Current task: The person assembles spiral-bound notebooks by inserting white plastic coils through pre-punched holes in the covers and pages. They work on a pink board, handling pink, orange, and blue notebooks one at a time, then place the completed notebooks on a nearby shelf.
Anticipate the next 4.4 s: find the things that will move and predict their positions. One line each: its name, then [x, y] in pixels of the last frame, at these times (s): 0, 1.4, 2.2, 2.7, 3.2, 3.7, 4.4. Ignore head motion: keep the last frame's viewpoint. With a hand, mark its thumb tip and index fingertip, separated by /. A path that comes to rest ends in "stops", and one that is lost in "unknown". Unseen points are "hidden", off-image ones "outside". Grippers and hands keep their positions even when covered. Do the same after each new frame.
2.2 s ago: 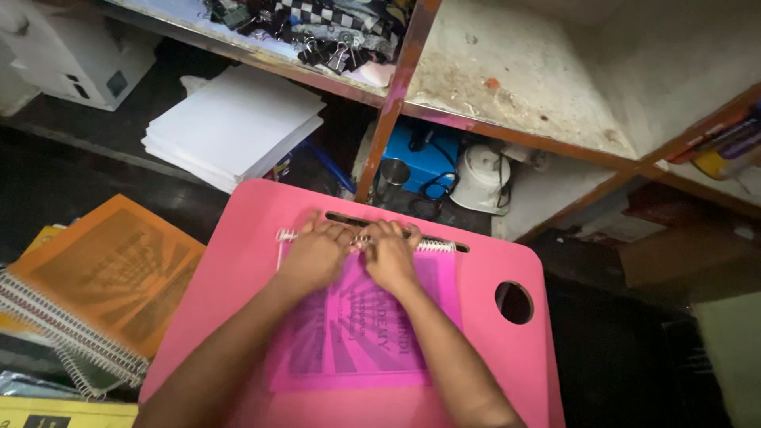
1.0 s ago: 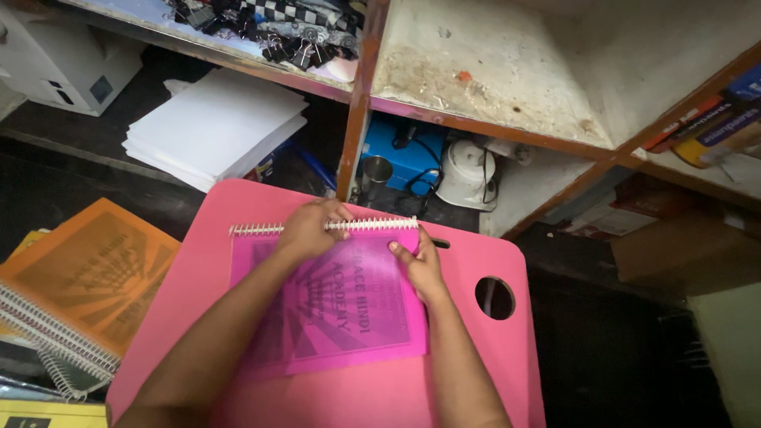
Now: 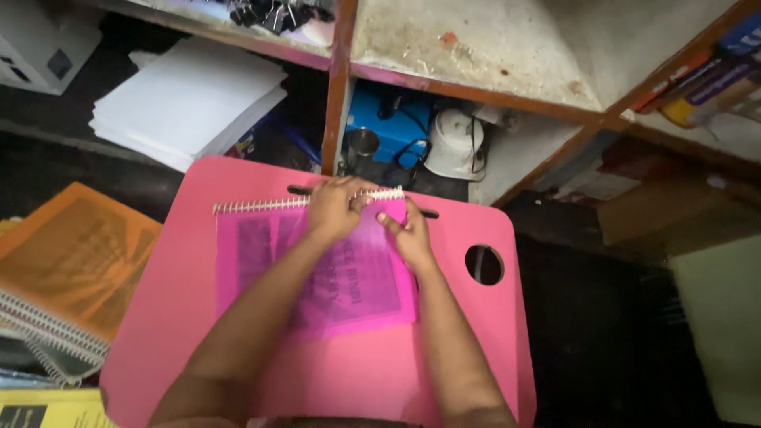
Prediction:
left hand: [371, 197]/[375, 188] [361, 208]/[342, 176] [270, 221]/[258, 210] [252, 218]/[243, 190] [250, 215]/[247, 185] [252, 217]/[242, 183] [257, 211]/[256, 204]
right hand: [379, 216]/[386, 196] [400, 210]/[399, 215] [400, 202]/[421, 188] [292, 214]/[288, 200] [258, 211]/[261, 198] [257, 209]/[260, 197] [265, 194]/[259, 186]

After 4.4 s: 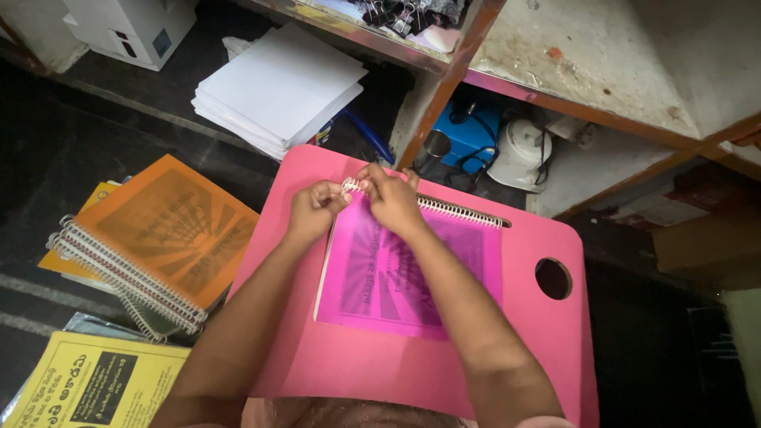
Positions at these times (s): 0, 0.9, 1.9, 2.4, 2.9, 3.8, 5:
left hand: [348, 198]/[347, 192] [348, 199]/[346, 191] [337, 188]/[339, 183] [356, 184]/[344, 160] [487, 213]/[486, 198] [464, 204]/[459, 201] [483, 214]/[490, 202]
right hand: [366, 184]/[360, 175] [368, 186]/[367, 183] [413, 195]/[420, 176] [486, 213]/[491, 199] [484, 218]/[482, 209] stops

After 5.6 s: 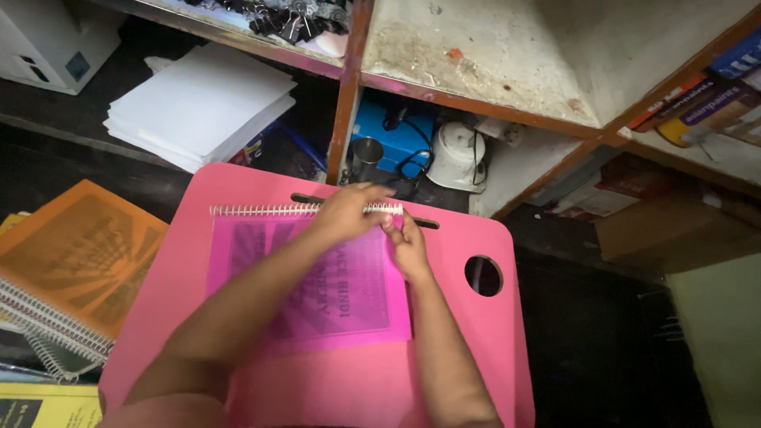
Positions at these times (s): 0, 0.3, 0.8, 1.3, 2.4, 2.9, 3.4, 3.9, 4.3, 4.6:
left hand: [389, 219]/[390, 192] [354, 215]/[351, 203] [343, 211]/[344, 205] [365, 209]/[365, 201] [310, 211]/[311, 206] [272, 213]/[268, 207] [227, 206]/[235, 196] [230, 209]/[225, 198] [232, 210]/[226, 198] [233, 213]/[216, 195]
right hand: [383, 221]/[383, 205] [383, 221]/[383, 206] [384, 223]/[385, 205] [383, 223]/[382, 207] [383, 222]/[383, 205] [385, 221]/[383, 207] [393, 218]/[393, 208] [266, 223]/[266, 191] [242, 206]/[237, 195] [244, 202]/[240, 197]

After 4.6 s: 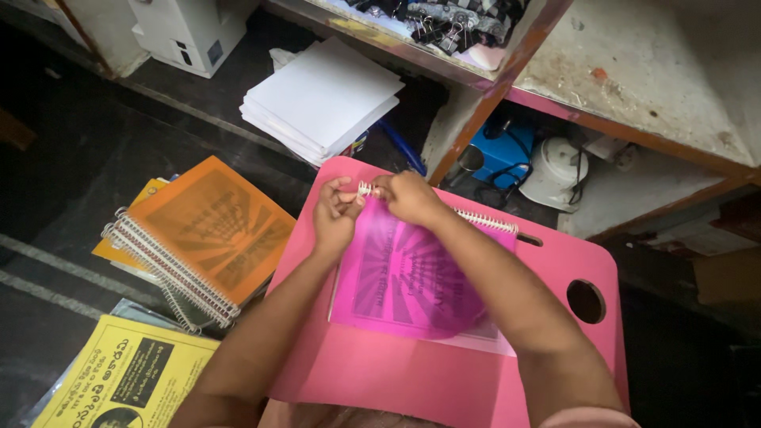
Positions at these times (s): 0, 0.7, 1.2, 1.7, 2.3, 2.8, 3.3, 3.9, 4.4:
pink spiral notebook: [426, 266] [427, 267] [427, 268] [426, 267] [424, 266] [423, 264] [424, 264] [419, 262] [434, 241]
left hand: [362, 200]/[349, 180] [362, 200]/[347, 183] [365, 204]/[354, 176] [362, 204]/[356, 173] [361, 202]/[351, 178] [361, 202]/[349, 177] [362, 202]/[348, 181] [352, 202]/[338, 189] [349, 212]/[336, 207]
right hand: [377, 192]/[372, 186] [371, 193]/[369, 178] [373, 190]/[372, 183] [372, 197]/[373, 176] [381, 193]/[383, 182] [389, 202]/[396, 190] [375, 194]/[376, 184] [475, 216]/[475, 207] [555, 272]/[550, 248]

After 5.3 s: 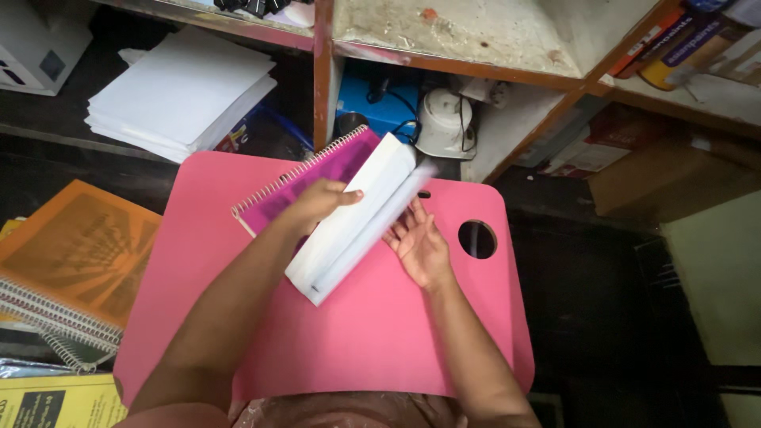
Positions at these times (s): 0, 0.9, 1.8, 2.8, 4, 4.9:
pink spiral notebook: [327, 208] [431, 242] [455, 241] stops
orange spiral notebook: [64, 262] [64, 262] [64, 262] [89, 279] [275, 233] [278, 263]
left hand: [362, 195]/[363, 200] [388, 257]/[384, 225] [47, 272]/[44, 269] [52, 296]/[13, 309] [242, 181]/[243, 172] [316, 153]/[315, 149]
right hand: [437, 211]/[407, 189] [487, 227]/[499, 204] [217, 233]/[212, 202] [77, 290]/[77, 276] [326, 243]/[350, 211] [322, 171]/[321, 164]

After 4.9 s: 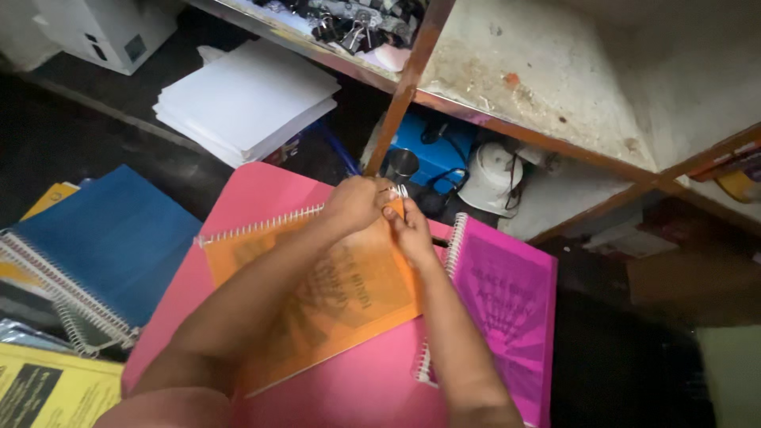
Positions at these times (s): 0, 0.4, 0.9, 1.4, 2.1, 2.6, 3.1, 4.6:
orange spiral notebook: [319, 291] [325, 288] [328, 278] [331, 263] [319, 254] [319, 255] [315, 255] [319, 263]
left hand: [392, 195]/[389, 189] [396, 203]/[391, 184] [354, 210]/[347, 195] [248, 199]/[237, 201] [262, 206]/[248, 182] [256, 204]/[250, 187] [253, 203]/[249, 186] [248, 206]/[243, 183]
right hand: [387, 210]/[386, 202] [387, 210]/[387, 204] [396, 209]/[394, 199] [405, 206]/[406, 196] [356, 205]/[369, 179] [269, 194]/[263, 185] [257, 190]/[249, 181] [273, 196]/[274, 189]

